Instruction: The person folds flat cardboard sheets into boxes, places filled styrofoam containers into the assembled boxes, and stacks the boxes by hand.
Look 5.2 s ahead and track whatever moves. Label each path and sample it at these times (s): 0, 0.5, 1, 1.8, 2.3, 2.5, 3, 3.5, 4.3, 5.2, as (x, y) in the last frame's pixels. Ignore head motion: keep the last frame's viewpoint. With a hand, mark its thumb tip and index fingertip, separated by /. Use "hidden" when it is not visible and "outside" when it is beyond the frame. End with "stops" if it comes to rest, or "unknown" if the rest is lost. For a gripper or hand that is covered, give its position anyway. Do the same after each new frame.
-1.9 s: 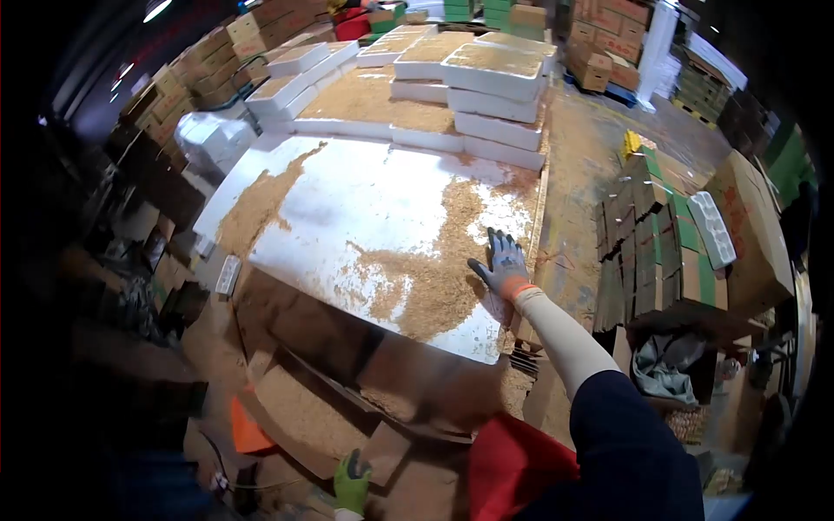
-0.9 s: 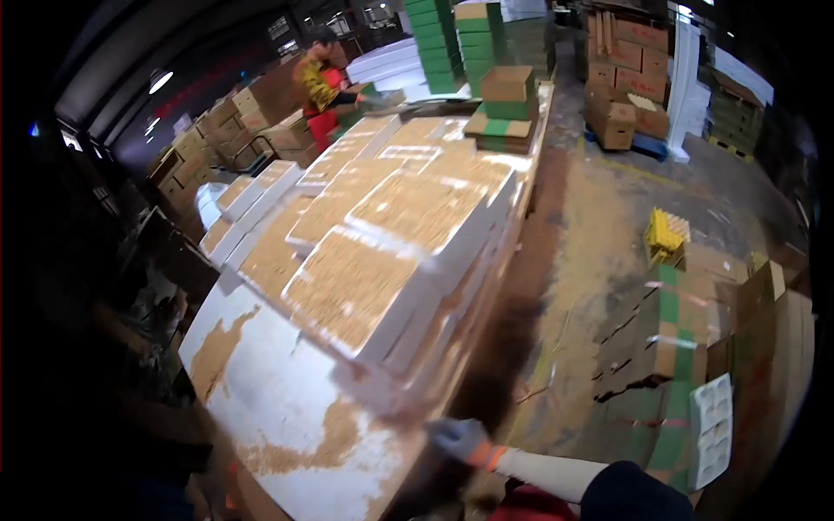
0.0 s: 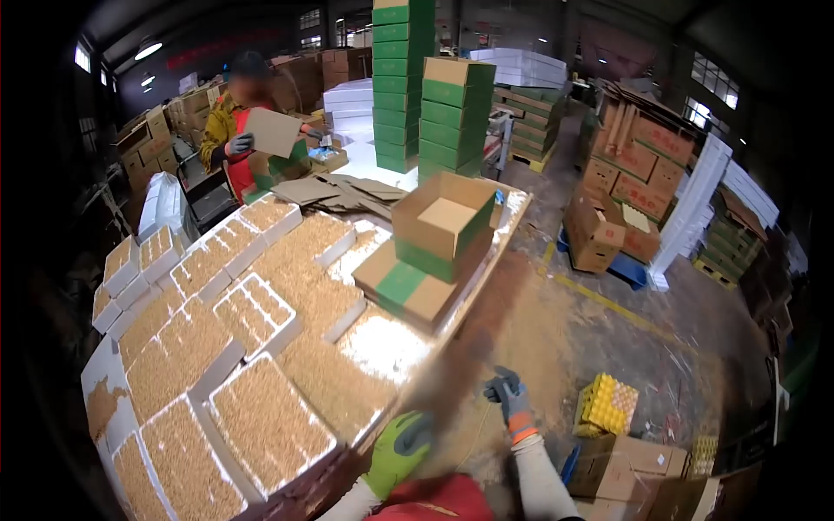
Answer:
green and brown cardboard box: (443, 228) (443, 222) (439, 186) (475, 66) (449, 69) stops
green and brown cardboard box: (407, 284) (407, 284) (407, 284) (407, 284) (407, 284) (427, 249) (428, 203) (438, 201) hidden (435, 188)
left hand: (425, 439)/(424, 418) (444, 234)/(433, 223) (424, 208)/(409, 208) (468, 61)/(454, 63) (388, 238)/(361, 252) (435, 279)/(401, 306) (397, 197)/(385, 192) (468, 190)/(458, 184) unknown
right hand: (499, 379)/(498, 369) (466, 207)/(459, 206) (460, 173)/(447, 176) (486, 78)/(488, 76) (494, 149)/(485, 148) (474, 232)/(472, 219) (454, 188)/(438, 176) (453, 168)/(435, 163) unknown

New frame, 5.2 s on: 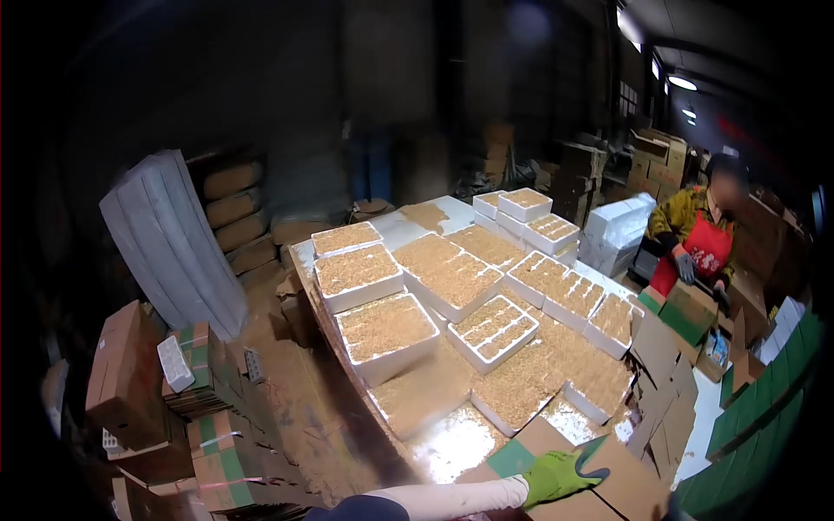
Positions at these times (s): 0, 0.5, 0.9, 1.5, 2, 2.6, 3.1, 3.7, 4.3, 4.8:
green and brown cardboard box: (606, 488) (574, 513) (581, 499) (595, 497) (590, 517) outside (572, 493) (583, 498) stops
filled white styrofoam tray: hidden (516, 391) (516, 391) (512, 388) (598, 436) (615, 508) (558, 509) (501, 491) stops
brown cardboard insert sheet: hidden hidden hidden hidden hidden hidden hidden hidden (693, 409) (601, 497)
left hand: (600, 481)/(582, 450) (544, 479)/(555, 454) (507, 409)/(474, 411) (496, 398)/(505, 399) (562, 429)/(574, 418) (548, 483)/(559, 459) (515, 495)/(530, 471) (655, 451)/(669, 445) (677, 410)/(687, 407) (583, 462)/(584, 464)
right hand: (630, 508)/(640, 489) outside (621, 512)/(660, 473) (639, 505)/(663, 474) (670, 484)/(681, 464) outside/(674, 504) (605, 510)/(630, 504) (643, 514)/(651, 508) outside outside

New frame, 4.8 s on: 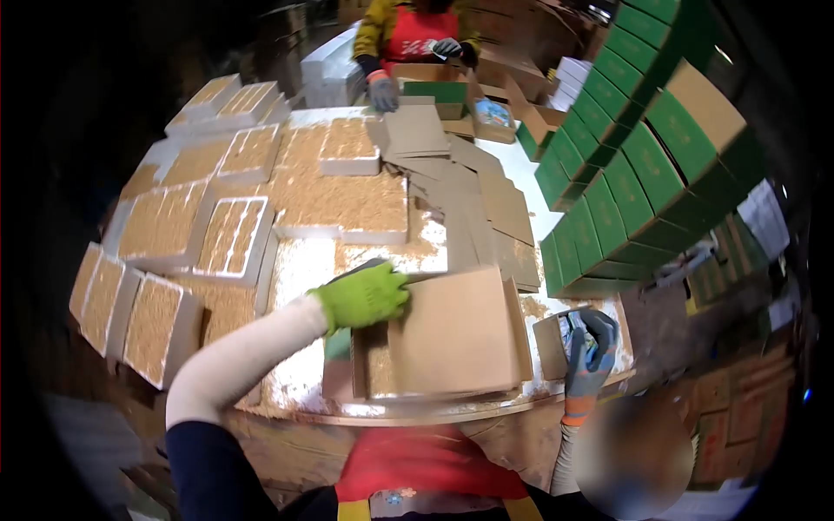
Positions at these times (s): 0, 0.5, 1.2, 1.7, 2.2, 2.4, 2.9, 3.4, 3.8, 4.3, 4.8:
green and brown cardboard box: (437, 341) (437, 341) (521, 228) (730, 130) (715, 123) hidden hidden hidden hidden hidden hidden
green and brown cardboard box: (322, 315) (322, 315) (322, 315) (322, 315) (322, 315) (322, 315) (414, 333) (389, 348) (380, 349) (397, 327) (412, 335)
brown cardboard insert sheet: (450, 331) (416, 353) (519, 195) hidden hidden hidden hidden hidden hidden hidden hidden
left hand: (391, 311)/(396, 311) (345, 348)/(347, 322) (430, 230)/(454, 227) (733, 86)/(723, 104) (728, 91)/(691, 90) (672, 130)/(645, 131) (343, 389)/(317, 348) (433, 329)/(443, 284) (453, 416)/(461, 366) (408, 338)/(410, 307) (389, 327)/(360, 285)
right hand: (557, 338)/(566, 320) (516, 334)/(510, 316) (599, 233)/(589, 221) (751, 172)/(747, 166) (744, 182)/(742, 174) (743, 210)/(741, 202) (509, 366)/(532, 347) (487, 285)/(487, 261) (404, 263)/(411, 238) (481, 370)/(465, 307) (441, 255)/(440, 217)

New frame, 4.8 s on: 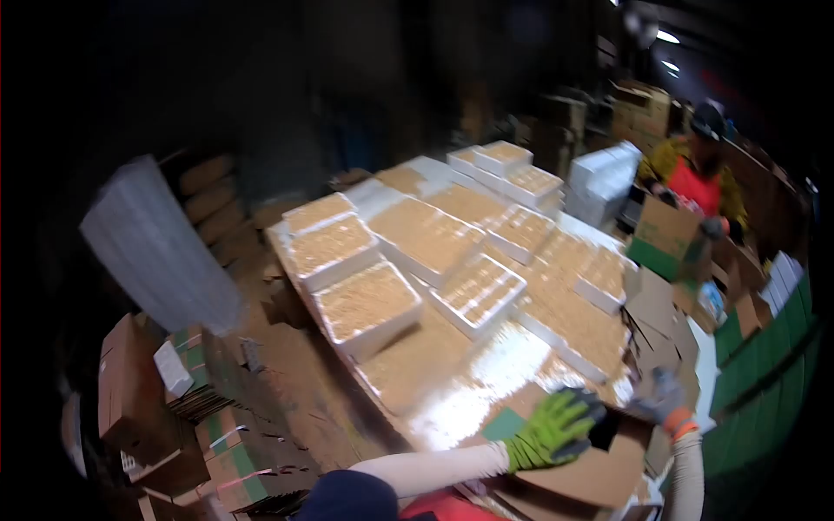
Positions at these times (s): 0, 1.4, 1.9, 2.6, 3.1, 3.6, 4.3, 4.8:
green and brown cardboard box: (586, 456) (531, 447) (568, 451) (527, 417) (565, 459) stops
filled styrofoam tray with visible dividers: (478, 292) (478, 310) (538, 322) (587, 459) (549, 454) (535, 455) hidden hidden
brown cardboard insert sheet: hidden hidden hidden hidden hidden (632, 419) (577, 454) (573, 455)
left hand: (581, 442)/(590, 403) (524, 447)/(517, 416) (527, 436)/(520, 411) (510, 437)/(517, 425) (574, 405)/(576, 379) (632, 404)/(632, 405) (549, 487)/(554, 483) (518, 447)/(533, 425)
right hand: (632, 411)/(648, 382) (503, 289)/(516, 298) (579, 317)/(576, 317) (627, 473)/(647, 460) (582, 475)/(586, 472) outside (640, 488)/(650, 475) (618, 484)/(621, 475)

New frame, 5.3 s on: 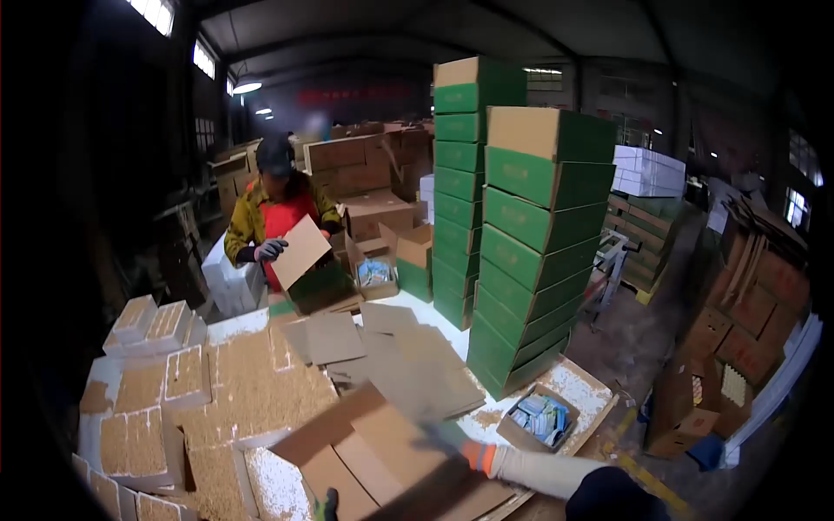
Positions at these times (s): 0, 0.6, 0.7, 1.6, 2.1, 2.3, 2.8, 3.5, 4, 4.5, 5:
green and brown cardboard box: (371, 462) (570, 125) (572, 126) hidden hidden hidden hidden hidden hidden hidden hidden
green and brown cardboard box: (472, 492) (472, 492) (472, 492) (401, 497) (370, 481) (373, 473) (379, 505) (383, 492) (380, 487) (365, 459) (367, 498)
left hand: (330, 472)/(309, 455) (540, 103)/(510, 127) (545, 116)/(511, 135) outside (343, 487)/(321, 449) (365, 493)/(353, 464) outside/(369, 520) (382, 514)/(375, 496) (368, 499)/(347, 480) outside/(308, 496) (315, 516)/(304, 519)
right hand: (419, 427)/(417, 405) (604, 153)/(603, 142) (603, 156)/(601, 147) (481, 485)/(498, 464) (437, 440)/(435, 416) (411, 407)/(409, 396) (371, 444)/(367, 431) (407, 452)/(380, 421) (384, 412)/(370, 386) (431, 440)/(425, 451) (325, 402)/(342, 390)

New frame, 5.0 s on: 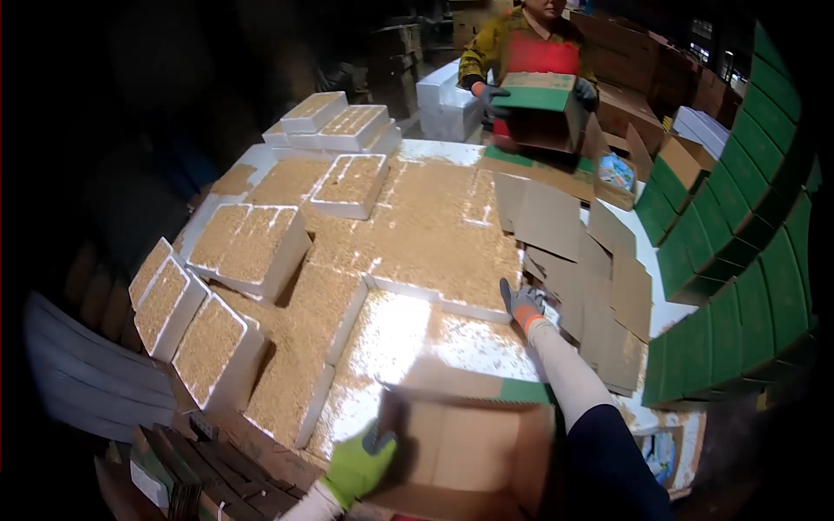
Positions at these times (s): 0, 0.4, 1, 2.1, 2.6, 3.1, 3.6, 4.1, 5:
green and brown cardboard box: (467, 449) (462, 452) (418, 437) (474, 474) (474, 474) (474, 474) (474, 474) (468, 465) hidden
filled white styrofoam tray: (476, 271) (485, 279) outside (433, 451) (441, 457) hidden hidden hidden hidden
brown cardboard insert sheet: hidden hidden hidden (610, 344) (567, 301) (484, 498) (458, 504) (473, 474) hidden
left hand: (393, 440)/(378, 428) (387, 440)/(366, 406) (379, 437)/(380, 406) (585, 370)/(575, 375) (516, 290)/(520, 292) outside/(430, 514) (404, 507)/(417, 497) (413, 459)/(399, 417) unknown
right hand: (501, 289)/(525, 284) (518, 290)/(521, 281) (539, 510)/(539, 462) (488, 463)/(497, 442) (663, 446)/(670, 444) (592, 480)/(602, 466) (506, 511)/(508, 491) (526, 481)/(566, 454) unknown

